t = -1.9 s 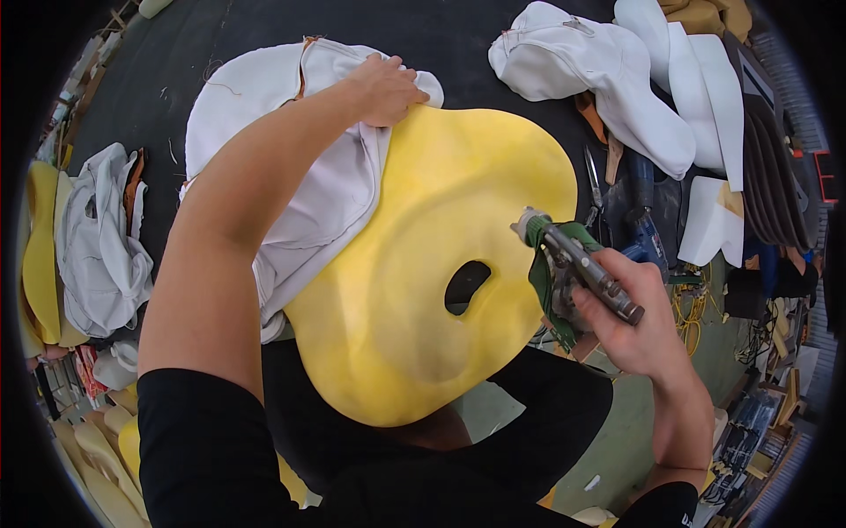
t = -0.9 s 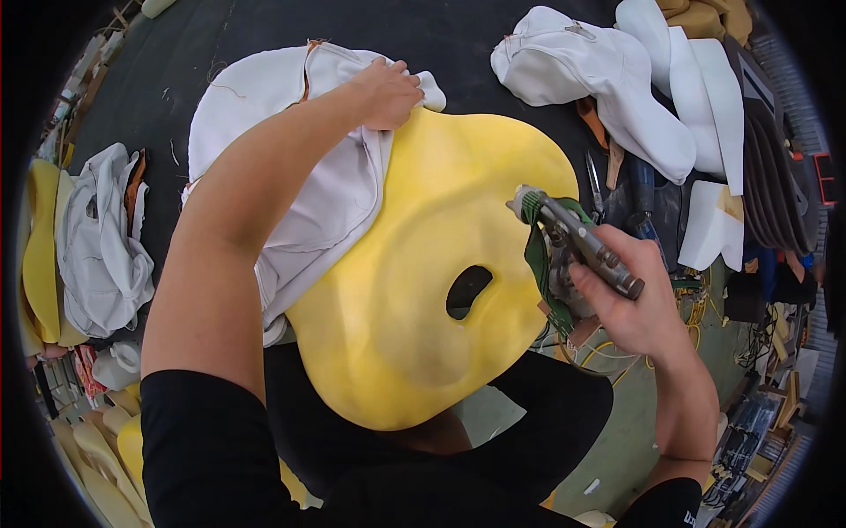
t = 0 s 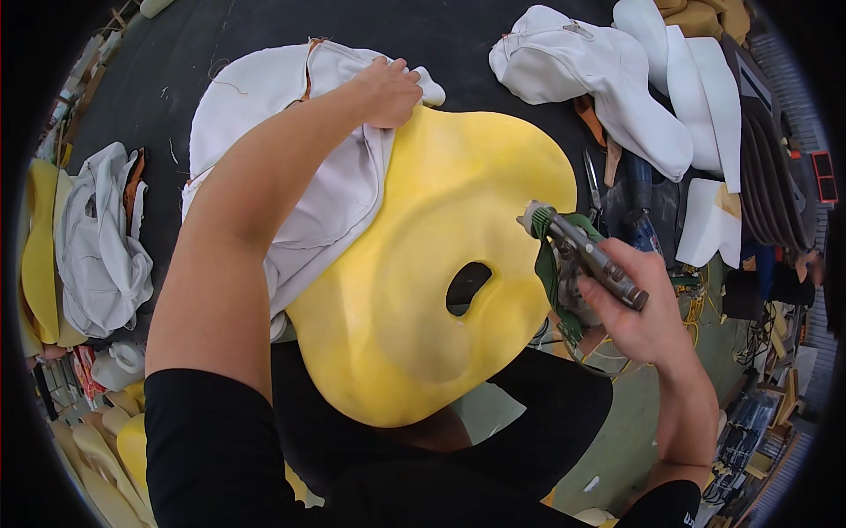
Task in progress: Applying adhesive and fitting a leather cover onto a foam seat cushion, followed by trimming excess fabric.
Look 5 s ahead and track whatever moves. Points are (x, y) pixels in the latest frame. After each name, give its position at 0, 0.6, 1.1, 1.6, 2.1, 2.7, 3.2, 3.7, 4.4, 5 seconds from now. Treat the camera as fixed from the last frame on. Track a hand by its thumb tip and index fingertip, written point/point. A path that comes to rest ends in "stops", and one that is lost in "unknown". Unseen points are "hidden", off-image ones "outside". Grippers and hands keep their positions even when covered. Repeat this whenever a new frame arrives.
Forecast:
yellow foam seat cushion: (430, 259) (430, 259) (430, 259) (430, 259) (430, 259) (430, 259) (430, 259) (431, 252) (404, 259) (397, 271)
brown leather cover with white lining: (324, 187) (324, 187) (322, 186) (323, 188) (324, 187) (314, 173) (305, 170) stops
adhesive spray gun with green strap: (576, 261) (576, 273) (572, 240) (546, 217) (549, 270) (601, 304) (666, 353) (563, 403) (582, 396) hidden
left hand: (399, 107)/(403, 96) (398, 106)/(403, 97) (396, 107)/(403, 97) (397, 106)/(403, 98) (398, 105)/(404, 97) (397, 99)/(426, 78) (302, 371)/(250, 338) (366, 389)/(327, 366) (357, 393)/(312, 364) (324, 385)/(276, 344)
right hand: (588, 281)/(591, 270) (590, 292)/(592, 284) (581, 263)/(586, 255) (557, 237)/(561, 235) (565, 291)/(568, 286) (605, 311)/(602, 295) (658, 360)/(662, 352) (574, 392)/(569, 398) (561, 416)/(558, 420) (452, 378)/(457, 336)

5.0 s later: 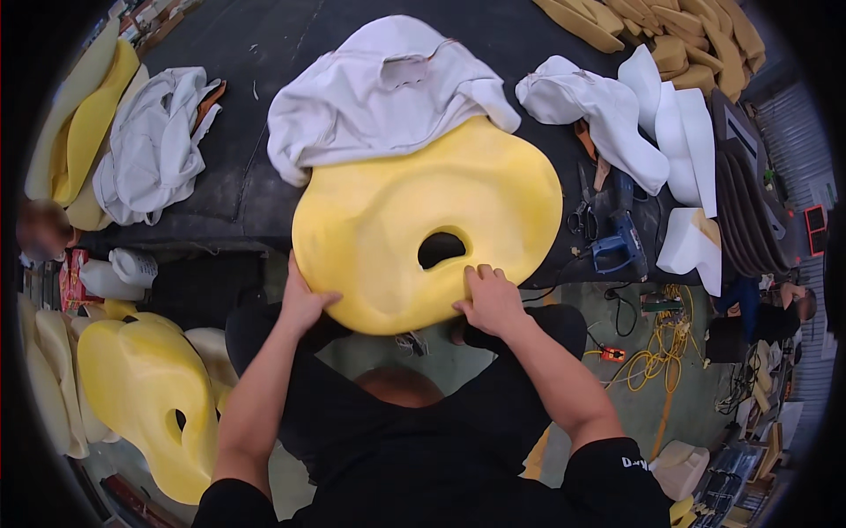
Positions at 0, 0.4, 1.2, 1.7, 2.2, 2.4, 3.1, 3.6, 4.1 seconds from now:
brown leather cover with white lining: (390, 99) (390, 99) (390, 99) (390, 99) (414, 110) (417, 101) (410, 112) (413, 105) (416, 95)
left hand: (338, 293)/(307, 243) (308, 242)/(299, 223) (289, 241)/(313, 239) (275, 240)/(285, 238) (379, 160)/(376, 141) (373, 136)/(369, 128) (276, 82)/(264, 86) (280, 70)/(296, 75) (250, 60)/(260, 72)
right hand: (461, 305)/(471, 267) (459, 299)/(465, 268) (446, 305)/(444, 262) (431, 321)/(430, 276) (458, 145)/(456, 132) (464, 108)/(463, 102) (549, 107)/(546, 100) (529, 79)/(522, 76) (565, 55)/(557, 71)

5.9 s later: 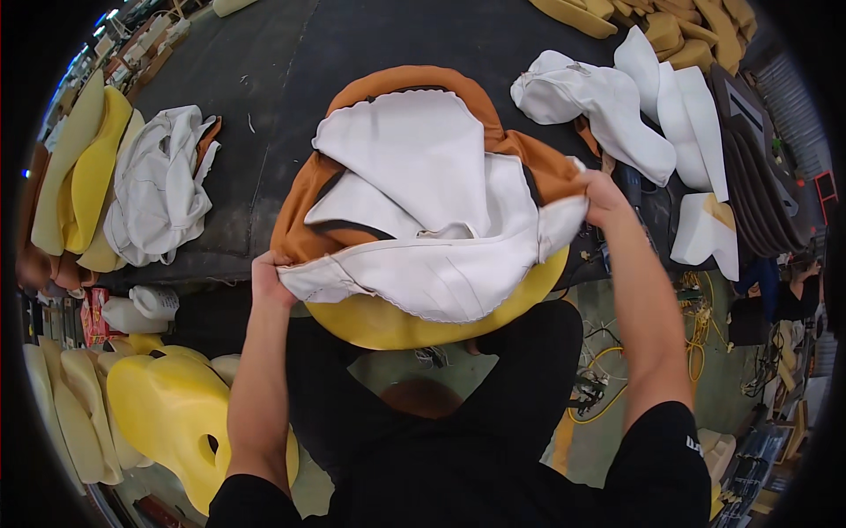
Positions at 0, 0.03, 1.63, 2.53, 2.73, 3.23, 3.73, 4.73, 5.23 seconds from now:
yellow foam seat cushion: (423, 330) (423, 330) (388, 327) (408, 326) (403, 319) (386, 311) (377, 329) (405, 317) (396, 318)
left hand: (283, 256)/(298, 238) (283, 252)/(298, 234) (278, 241)/(287, 245) (265, 238)/(277, 239) (301, 221)/(306, 225) (300, 219)/(307, 222) (298, 234)/(314, 241) (296, 239)/(324, 256) (299, 244)/(322, 259)
right hand: (570, 179)/(553, 167) (575, 179)/(560, 166) (575, 230)/(578, 241) (549, 240)/(540, 249) (581, 239)/(572, 252) (398, 209)/(410, 183) (336, 302)/(351, 294) (592, 213)/(595, 222) (370, 289)/(378, 286)

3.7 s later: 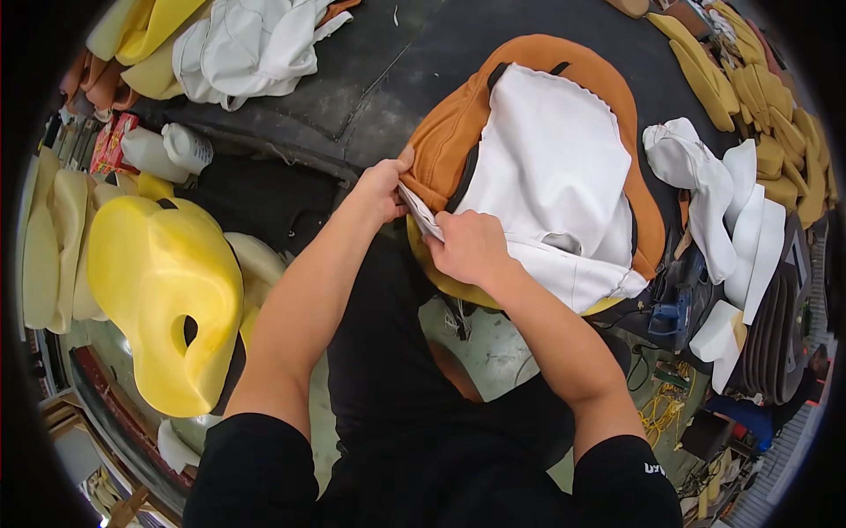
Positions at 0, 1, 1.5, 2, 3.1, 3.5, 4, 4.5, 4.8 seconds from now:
yellow foam seat cushion: (452, 284) (474, 283) (458, 279) (511, 302) (441, 278) (436, 270) (496, 300) (521, 311) (543, 396)
brown leather cover with white lining: (539, 172) (538, 174) (532, 165) (538, 170) (532, 174) (526, 173) (522, 182) (573, 197) (607, 300)
left hand: (411, 147)/(419, 163) (400, 151)/(411, 182) (395, 158)/(405, 184) (399, 160)/(405, 183) (401, 163)/(406, 191) (404, 164)/(413, 187) (408, 168)/(422, 183) (481, 167)/(509, 177) (510, 297)/(525, 300)
right hand: (429, 239)/(448, 237) (670, 275)/(668, 283) (476, 243)/(482, 244) (508, 250)/(495, 233) (503, 233)/(482, 219) (448, 251)/(452, 236) (425, 275)/(430, 262) (548, 314)/(575, 309) (552, 420)/(591, 404)

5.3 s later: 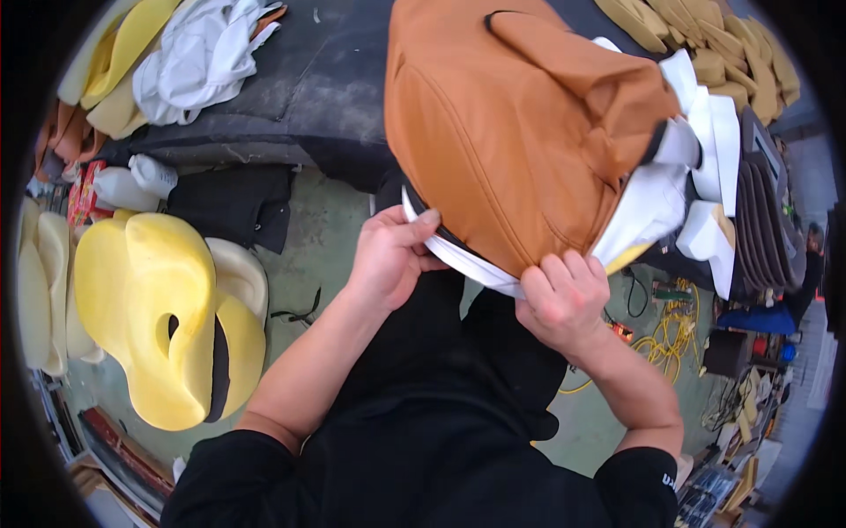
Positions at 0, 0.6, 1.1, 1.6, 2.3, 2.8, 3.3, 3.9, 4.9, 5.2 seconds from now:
yellow foam seat cushion: (624, 260) (524, 212) (574, 157) (523, 153) (525, 214) (532, 205) (505, 204) (548, 200) (519, 208) (484, 197)
brown leather cover with white lining: (529, 139) (526, 112) (568, 71) (551, 72) (492, 109) (502, 107) (511, 102) (482, 72) (494, 91) (488, 66)
left hand: (429, 211)/(439, 210) (454, 208)/(449, 135) (499, 103)/(511, 76) (498, 123)/(514, 95) (388, 183)/(378, 182) (358, 184)/(350, 179) (320, 190)/(330, 166) (498, 197)/(483, 170) (350, 186)/(353, 173) (287, 177)/(278, 157)
right hand: (533, 286)/(544, 295) (591, 269)/(617, 241) (644, 221)/(665, 215) (600, 210)/(611, 218) (557, 220)/(556, 157) (616, 198)/(609, 147) (585, 212)/(601, 182) (503, 143)/(534, 129) (621, 205)/(645, 134) (548, 221)/(595, 113)

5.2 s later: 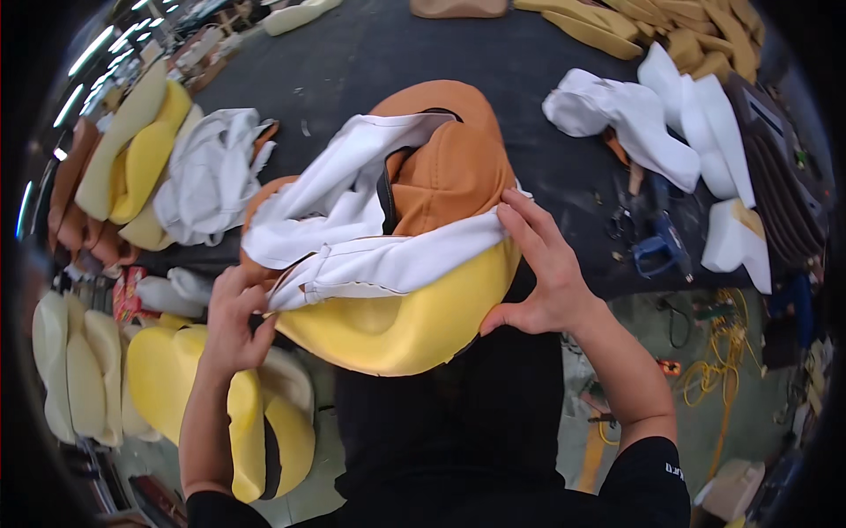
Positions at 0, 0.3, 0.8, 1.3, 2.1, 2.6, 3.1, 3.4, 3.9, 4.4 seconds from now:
yellow foam seat cushion: (410, 323) (341, 301) (274, 263) (219, 217) (230, 191) (246, 201) (238, 207) (237, 219) (378, 288) (381, 292)
brown leather cover with white lining: (390, 198) (339, 177) (288, 138) (248, 117) (241, 91) (243, 114) (227, 122) (233, 141) (374, 180) (383, 194)
left hand: (270, 321)/(258, 309) (295, 305)/(277, 257) (257, 226)/(228, 207) (233, 272)/(183, 194) (201, 173)/(172, 149) (209, 213)/(177, 196) (210, 201)/(184, 198) (217, 237)/(189, 197) (332, 263)/(311, 214) (333, 279)/(305, 243)
right hand: (481, 330)/(503, 207) (392, 325)/(399, 199) (328, 250)/(294, 161) (254, 213)/(224, 165) (276, 126)/(268, 94) (299, 159)/(298, 126) (264, 158)/(265, 137) (260, 205)/(239, 178) (550, 221)/(539, 189) (463, 300)/(481, 244)

